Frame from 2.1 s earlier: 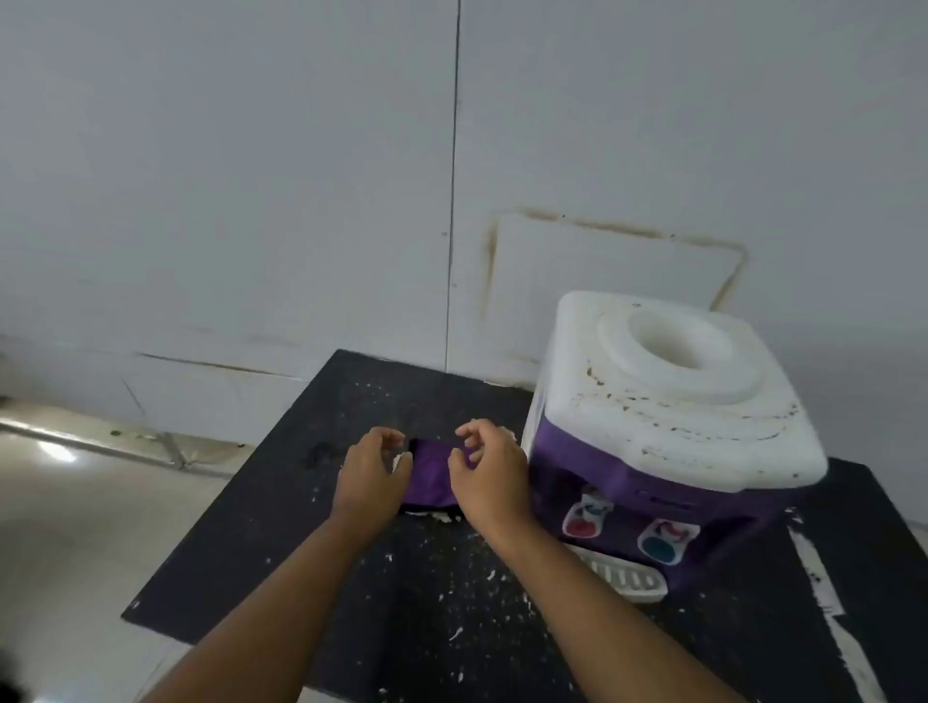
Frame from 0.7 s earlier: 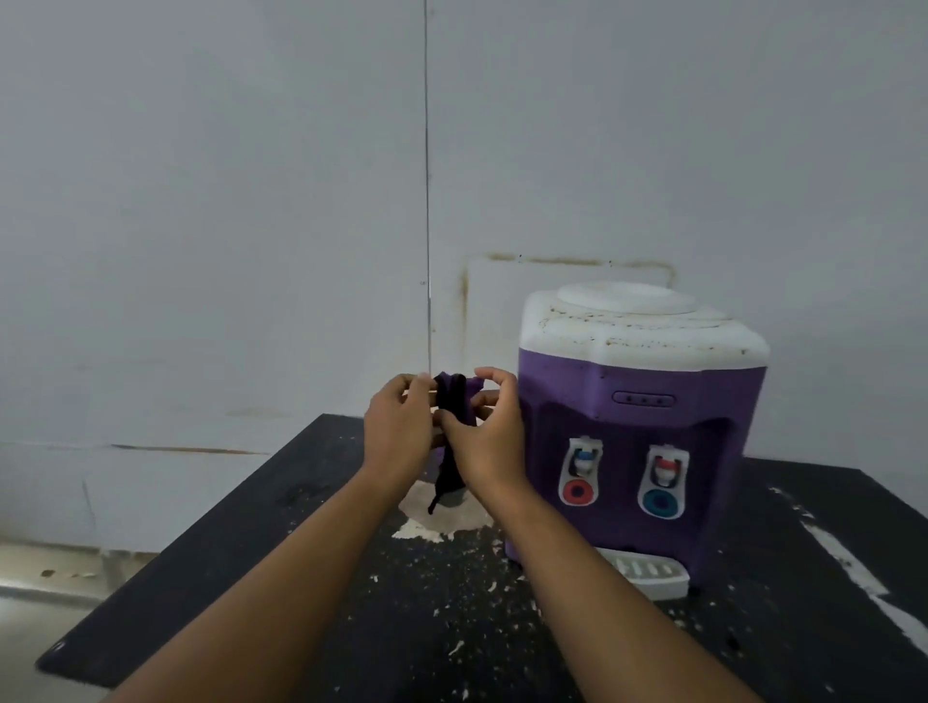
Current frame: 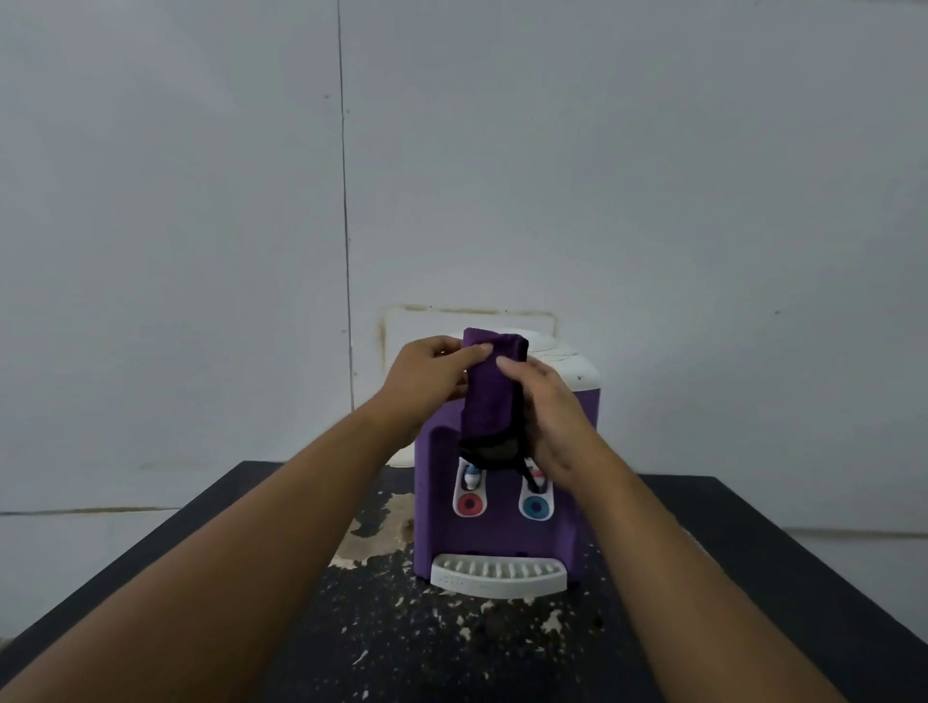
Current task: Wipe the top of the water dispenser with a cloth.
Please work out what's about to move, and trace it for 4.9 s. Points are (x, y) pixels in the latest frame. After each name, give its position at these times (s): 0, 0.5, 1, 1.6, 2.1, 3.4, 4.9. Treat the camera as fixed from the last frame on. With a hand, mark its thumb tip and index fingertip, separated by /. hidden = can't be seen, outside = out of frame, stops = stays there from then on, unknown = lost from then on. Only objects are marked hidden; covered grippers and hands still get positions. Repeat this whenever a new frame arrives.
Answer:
purple cloth with black trim: (493, 399) (589, 400) (578, 338) (575, 340) (560, 338) (570, 345) (577, 367)
left hand: (487, 347)/(481, 358) (574, 342)/(560, 353) (487, 313)/(485, 338) (477, 313)/(487, 341) (479, 316)/(485, 341) (482, 319)/(481, 344) (482, 326)/(480, 345)
right hand: (493, 364)/(504, 357) (578, 365)/(561, 379) (579, 341)/(568, 353) (585, 339)/(571, 351) (566, 342)/(558, 355) (581, 342)/(571, 342) (577, 380)/(574, 359)

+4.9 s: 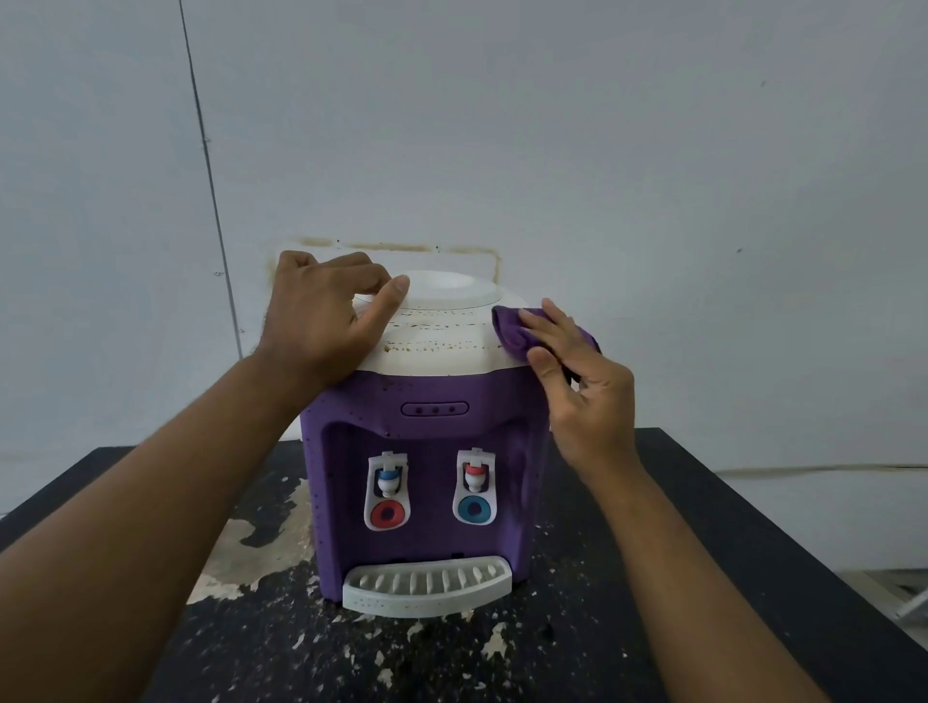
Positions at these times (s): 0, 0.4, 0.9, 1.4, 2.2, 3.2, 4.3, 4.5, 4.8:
purple cloth with black trim: (531, 335) (515, 335) (504, 316) (489, 315) (488, 311) (517, 305) (484, 305) (421, 310) (461, 334)
left hand: (392, 272)/(392, 300) (392, 274)/(392, 302) (386, 266)/(395, 300) (375, 255)/(401, 295) (379, 259)/(398, 294) (371, 257)/(400, 297) (355, 258)/(398, 298) stops
right hand: (530, 351)/(525, 321) (524, 339)/(510, 318) (520, 310)/(504, 300) (505, 309)/(490, 299) (499, 304)/(485, 294) (534, 296)/(519, 294) (493, 297)/(476, 290) (417, 307)/(407, 291) (470, 337)/(457, 310)

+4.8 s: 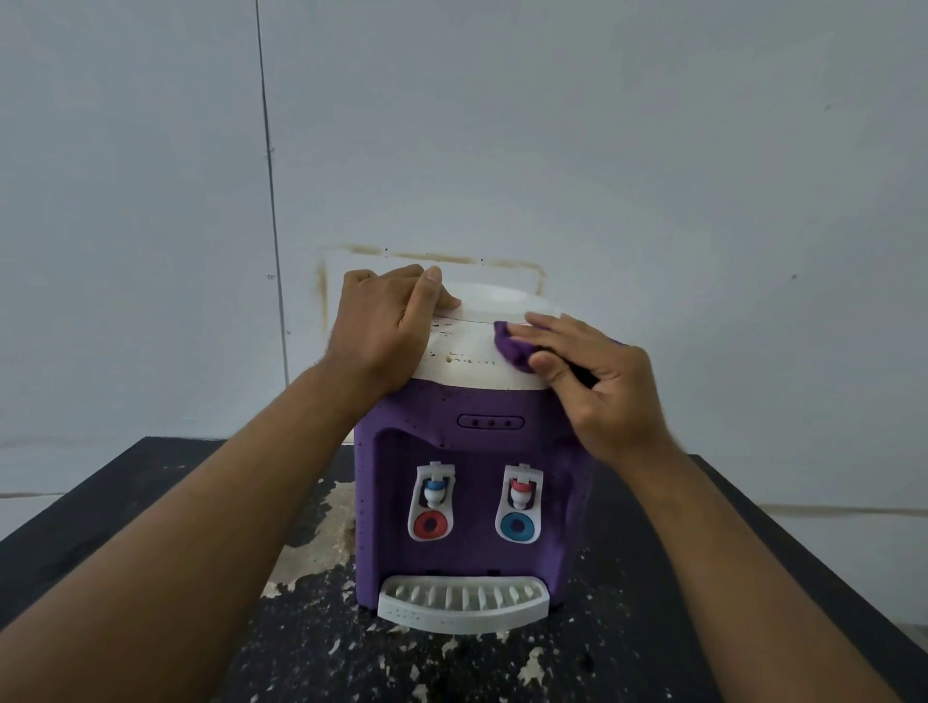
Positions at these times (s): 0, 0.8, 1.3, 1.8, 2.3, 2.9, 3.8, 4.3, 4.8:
purple cloth with black trim: (522, 349) (478, 352) (485, 350) (497, 352) (569, 373) (553, 384) (357, 288) (393, 294) (413, 298)
left hand: (421, 268)/(457, 308) (416, 266)/(451, 310) (413, 264)/(450, 309) (414, 268)/(449, 310) (417, 272)/(451, 314) (420, 273)/(453, 315) (356, 254)/(377, 262) (403, 277)/(416, 300) (411, 289)/(424, 305)
right hand: (532, 353)/(519, 325) (458, 362)/(444, 341) (458, 360)/(444, 337) (490, 357)/(477, 335) (567, 382)/(557, 364) (547, 392)/(537, 375) (402, 207)/(377, 206) (445, 269)/(442, 261) (455, 263)/(443, 271)

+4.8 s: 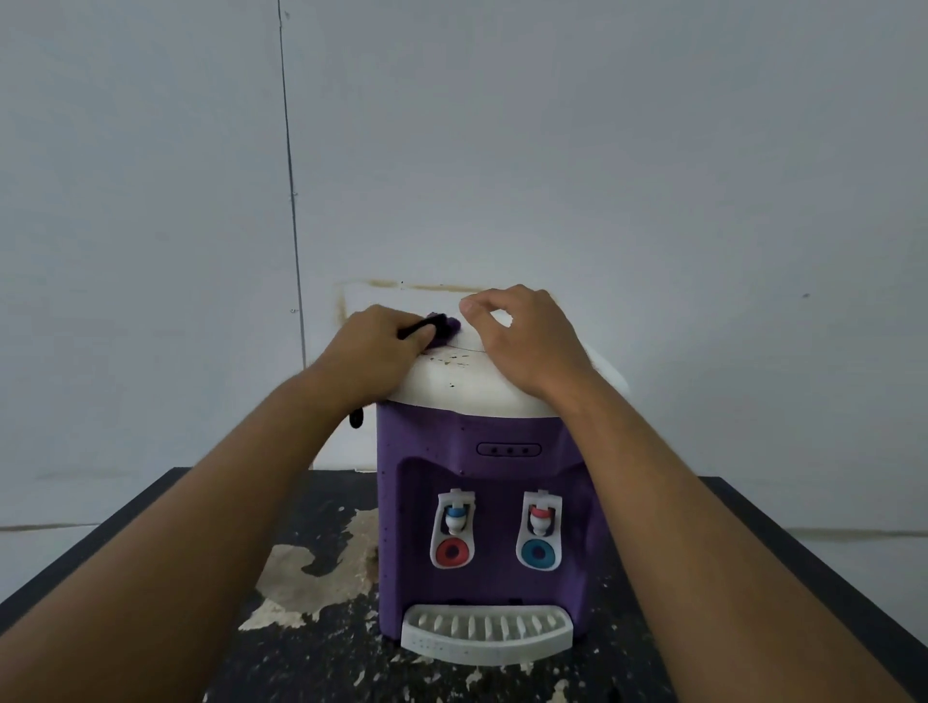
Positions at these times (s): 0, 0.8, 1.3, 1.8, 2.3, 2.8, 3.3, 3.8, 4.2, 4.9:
purple cloth with black trim: (431, 332) (436, 343) (447, 357) (438, 354) (420, 405) (432, 400) (426, 339) (434, 344) (412, 339) (438, 478)
left hand: (429, 324)/(441, 337) (425, 336)/(439, 323) (436, 355)/(460, 334) (430, 361)/(451, 331) (421, 447)/(434, 396) (417, 444)/(428, 395) (424, 323)/(437, 350) (429, 344)/(440, 322) (393, 326)/(418, 319) (433, 482)/(441, 450)
right hand: (470, 299)/(458, 305) (481, 287)/(465, 302) (477, 293)/(465, 306) (484, 287)/(466, 306) (487, 286)/(467, 307) (486, 286)/(467, 307) (485, 288)/(465, 309) (485, 290)/(468, 312) (483, 290)/(467, 312) (555, 285)/(520, 288)

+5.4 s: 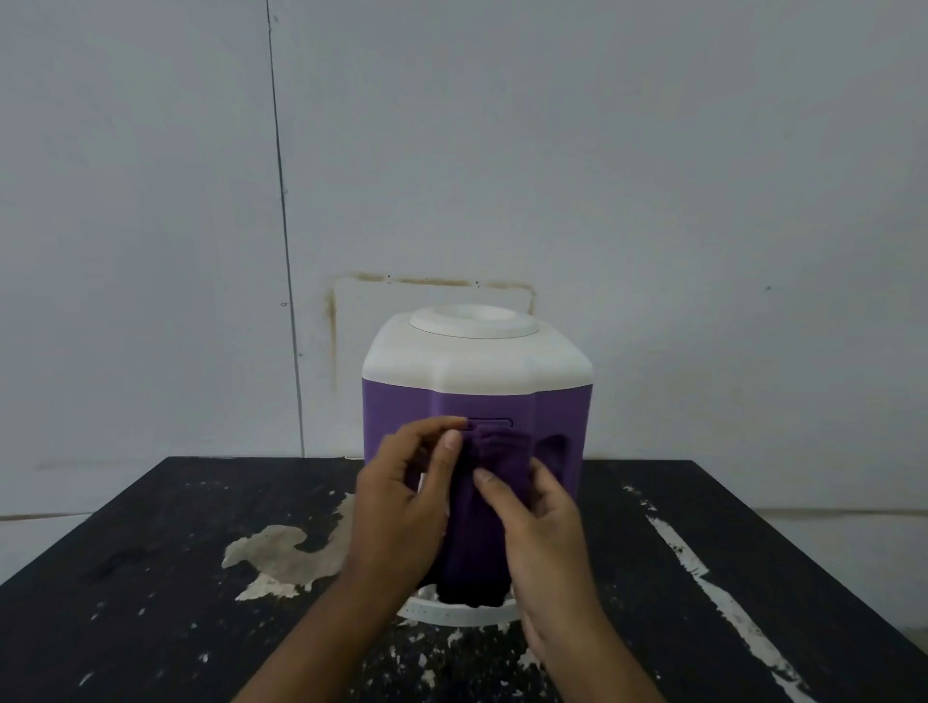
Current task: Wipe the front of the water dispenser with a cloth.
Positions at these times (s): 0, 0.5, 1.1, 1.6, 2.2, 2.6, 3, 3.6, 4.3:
purple cloth with black trim: (480, 510) (539, 357) (479, 411) (469, 420) (462, 415) (454, 437) (422, 410) (429, 416) (430, 431)
left hand: (445, 437)/(458, 422) (366, 369)/(369, 356) (352, 363)/(375, 352) (332, 370)/(376, 352) (319, 361)/(371, 351) (320, 359)/(372, 350) (321, 359)/(371, 351) (312, 365)/(370, 351) (316, 374)/(371, 352)
right hand: (480, 464)/(484, 444) (546, 360)/(555, 338) (472, 426)/(478, 393) (446, 433)/(423, 402) (447, 425)/(421, 396) (422, 445)/(408, 422) (374, 417)/(364, 400) (413, 409)/(401, 393) (425, 440)/(416, 417)

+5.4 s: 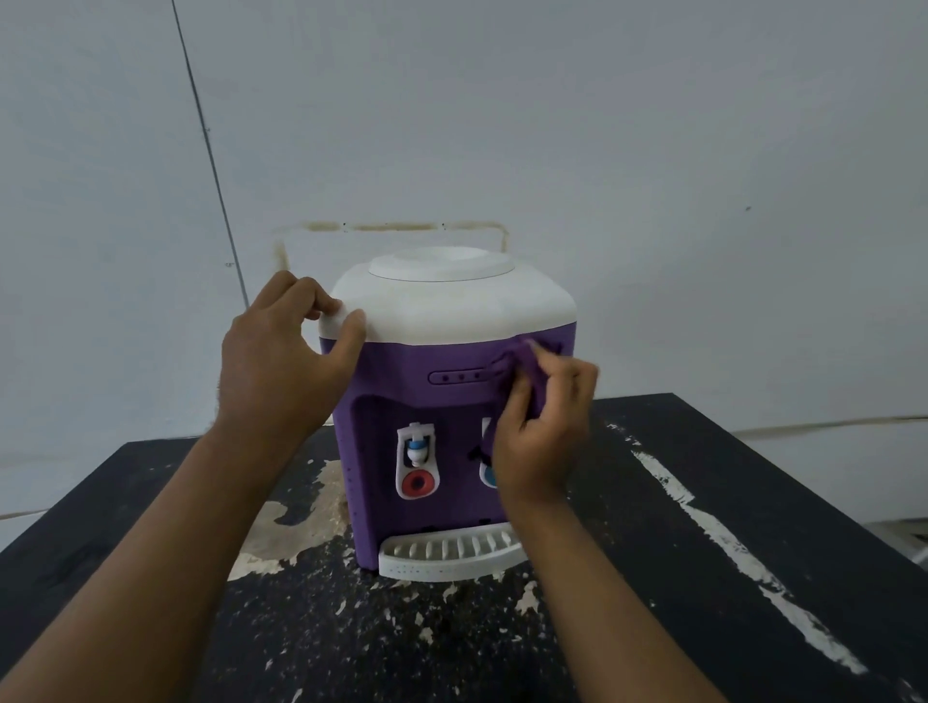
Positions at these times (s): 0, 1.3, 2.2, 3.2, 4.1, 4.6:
purple cloth with black trim: (522, 380) (570, 384) (571, 326) (575, 385) (568, 429) (568, 424)
left hand: (355, 315)/(334, 318) (502, 261)/(473, 264) (503, 253)/(464, 276) (497, 264)/(467, 278) stops
right hand: (529, 370)/(533, 347) (582, 372)/(583, 354) (583, 318)/(581, 306) (583, 380)/(582, 362) (580, 409)/(564, 404) (578, 403)/(574, 384)

